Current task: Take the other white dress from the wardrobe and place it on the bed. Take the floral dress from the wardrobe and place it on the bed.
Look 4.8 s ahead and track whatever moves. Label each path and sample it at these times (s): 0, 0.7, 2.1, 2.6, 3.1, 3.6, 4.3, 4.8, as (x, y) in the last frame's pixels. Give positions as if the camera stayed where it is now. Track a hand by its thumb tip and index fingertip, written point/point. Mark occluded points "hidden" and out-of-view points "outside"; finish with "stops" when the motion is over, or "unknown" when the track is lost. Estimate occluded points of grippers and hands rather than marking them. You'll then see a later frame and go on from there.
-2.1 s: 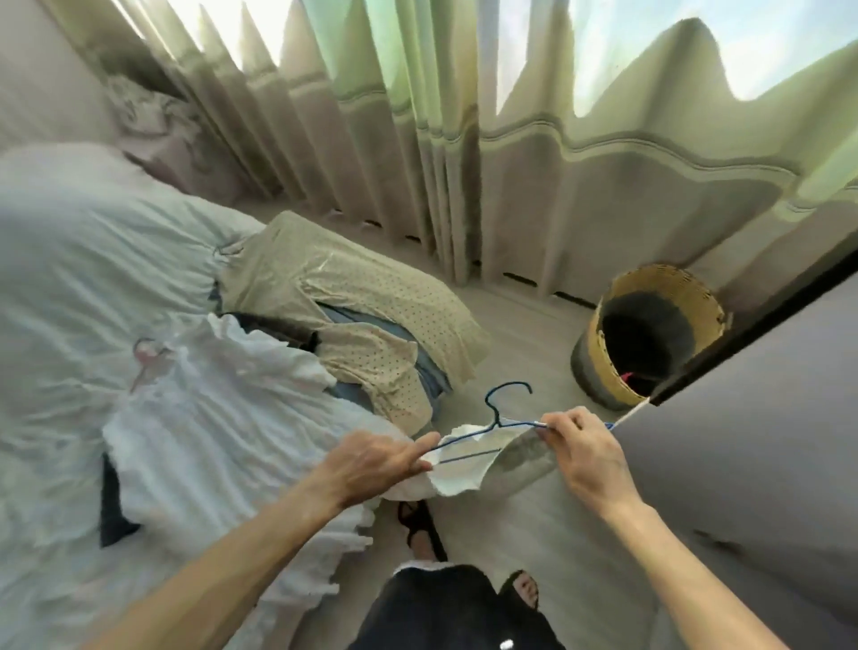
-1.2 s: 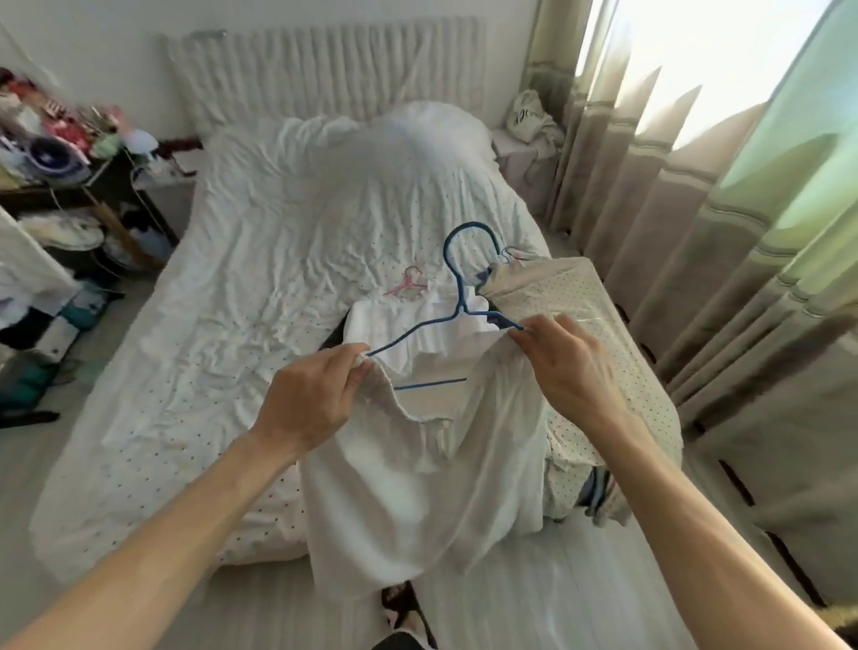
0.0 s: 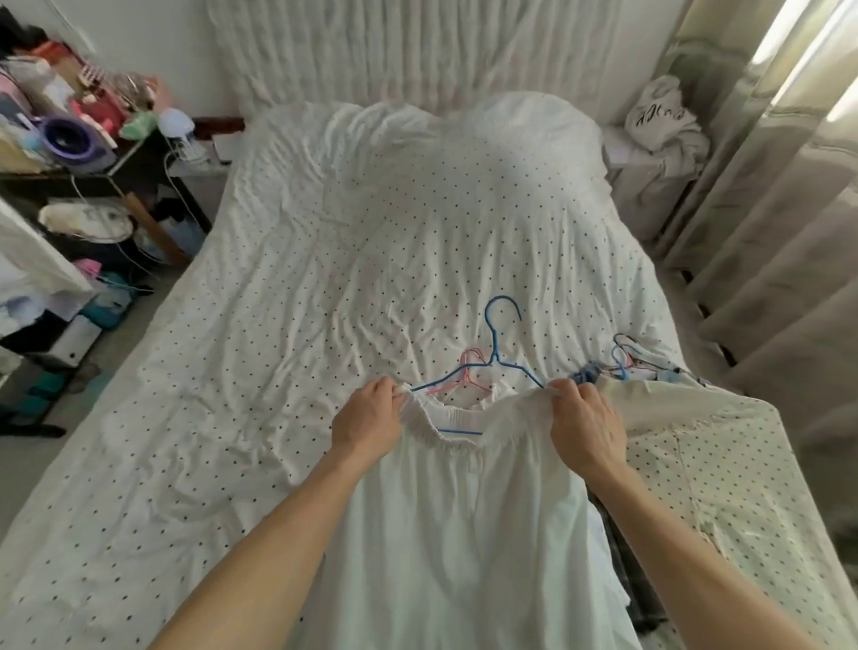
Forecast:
white dress on blue hanger: (469, 550) (470, 522) (458, 593) stops
left hand: (398, 388)/(391, 397) (409, 402)/(406, 400) (375, 635)/(396, 550) outside unknown
right hand: (562, 401)/(555, 387) (514, 405)/(511, 399) outside unknown

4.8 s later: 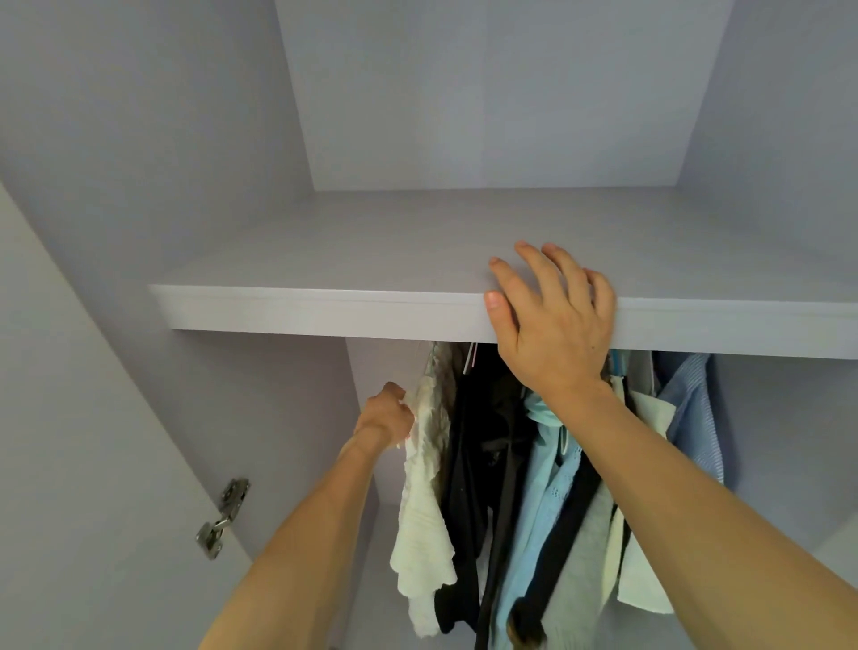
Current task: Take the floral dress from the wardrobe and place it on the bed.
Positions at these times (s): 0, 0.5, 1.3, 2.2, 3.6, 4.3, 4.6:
floral ruffled strap dress on wire hanger: (424, 610) (413, 602) (376, 540) outside hidden hidden hidden
left hand: (399, 408)/(401, 397) (399, 378)/(402, 386) (331, 395)/(340, 409) outside unknown
right hand: (503, 284)/(510, 258) (506, 286)/(511, 262) (504, 288)/(513, 267) outside/(376, 636) unknown

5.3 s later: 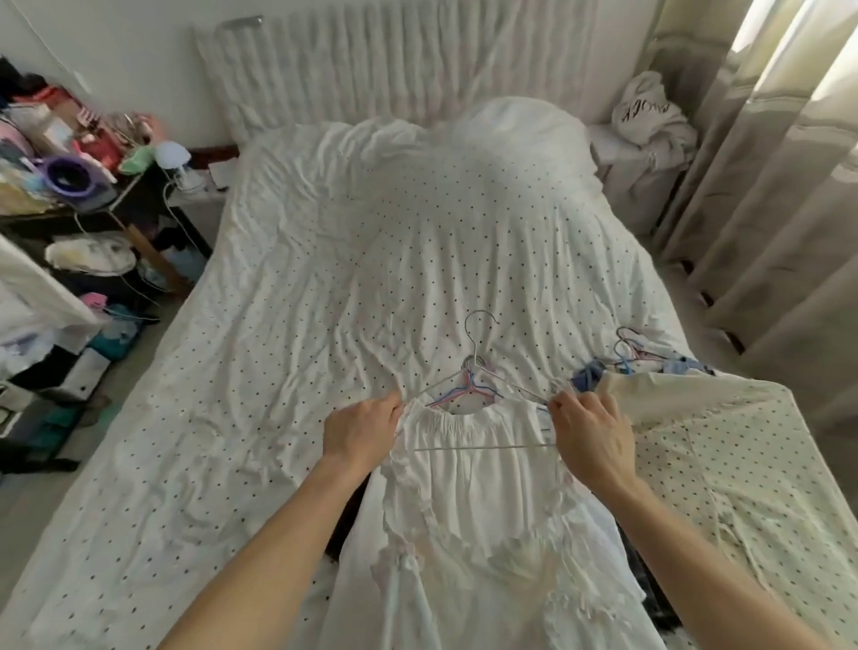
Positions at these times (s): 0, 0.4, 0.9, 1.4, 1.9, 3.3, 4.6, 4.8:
floral ruffled strap dress on wire hanger: (489, 603) (477, 541) (478, 552) (478, 568) (489, 638) (487, 585) (505, 624) (505, 624)
left hand: (395, 399)/(392, 409) (412, 402)/(410, 406) (418, 414)/(412, 413) (421, 412)/(419, 402) (440, 457)/(441, 439) (393, 393)/(396, 393) (410, 442)/(414, 419) (452, 482)/(461, 438)
right hand: (554, 405)/(558, 408) (528, 394)/(532, 394) (518, 410)/(517, 408) (523, 407)/(516, 402) (574, 513)/(568, 487) (532, 389)/(534, 388) (536, 464)/(542, 446) (582, 566)/(586, 531)

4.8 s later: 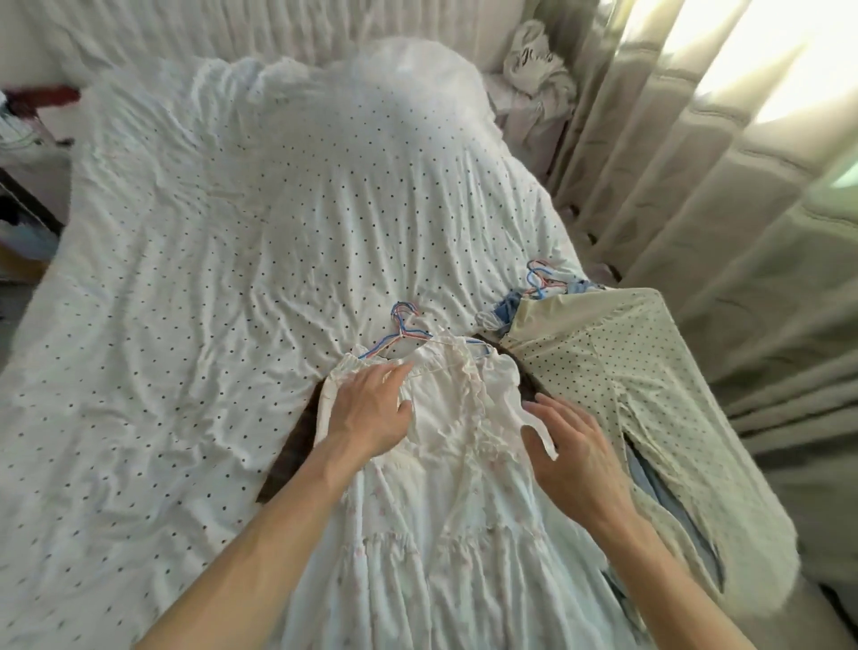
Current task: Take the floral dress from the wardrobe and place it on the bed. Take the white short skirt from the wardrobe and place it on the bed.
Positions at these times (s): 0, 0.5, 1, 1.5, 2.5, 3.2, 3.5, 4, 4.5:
left hand: (405, 397)/(407, 359) outside unknown
right hand: (525, 433)/(524, 407) outside unknown

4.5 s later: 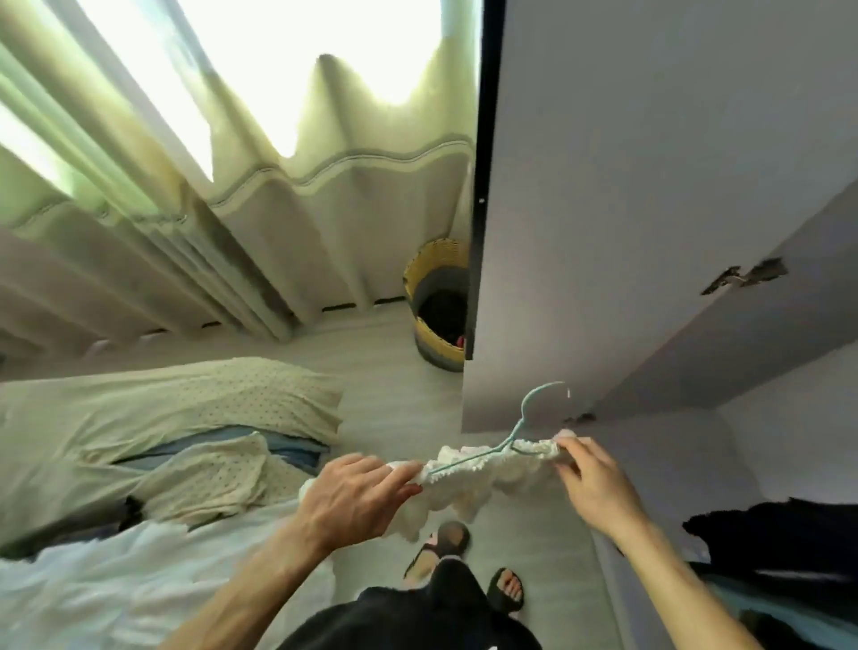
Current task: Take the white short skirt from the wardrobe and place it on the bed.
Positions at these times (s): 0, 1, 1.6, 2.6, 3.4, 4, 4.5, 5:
white tiered short skirt on teal hanger: (463, 485) outside outside outside outside stops
left hand: (416, 483)/(417, 462) outside outside outside outside outside (253, 496)/(250, 450) (573, 416)/(605, 370)
right hand: (555, 464)/(552, 448) outside outside outside outside outside (365, 507)/(366, 470) (704, 553)/(732, 513)

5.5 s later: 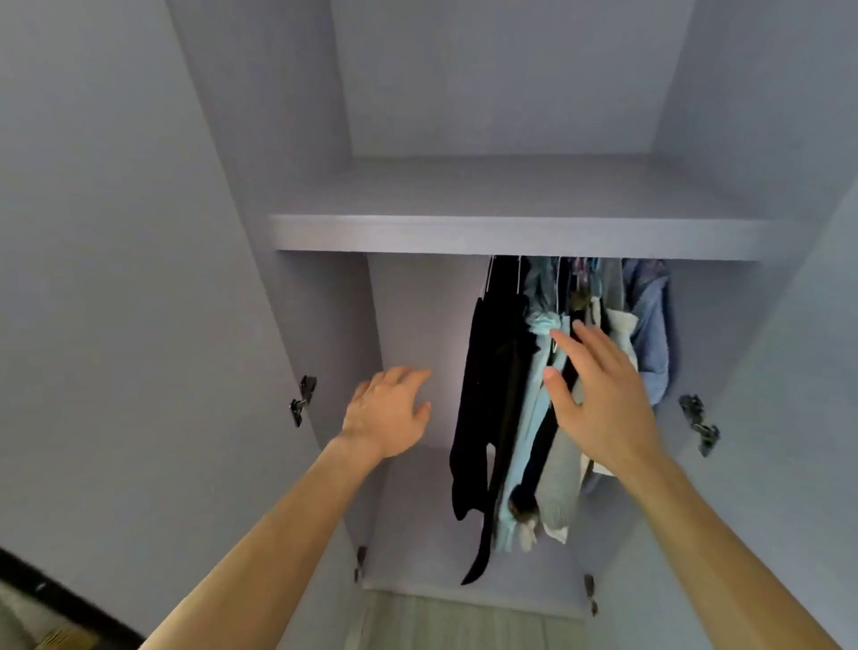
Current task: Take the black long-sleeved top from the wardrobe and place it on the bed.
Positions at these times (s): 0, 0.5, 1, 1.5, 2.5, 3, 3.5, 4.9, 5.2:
black long-sleeved top on white hanger: (475, 402) (475, 402) (491, 385) (478, 374) (341, 646) outside outside hidden hidden
left hand: (426, 401)/(425, 367) (473, 326)/(461, 308) (501, 315)/(487, 323) (460, 276)/(460, 302) (280, 621)/outside outside unknown
right hand: (552, 368)/(559, 333) (558, 228)/(562, 202) (556, 228)/(566, 200) (556, 228)/(565, 202) (409, 519)/(406, 470) outside outside unknown

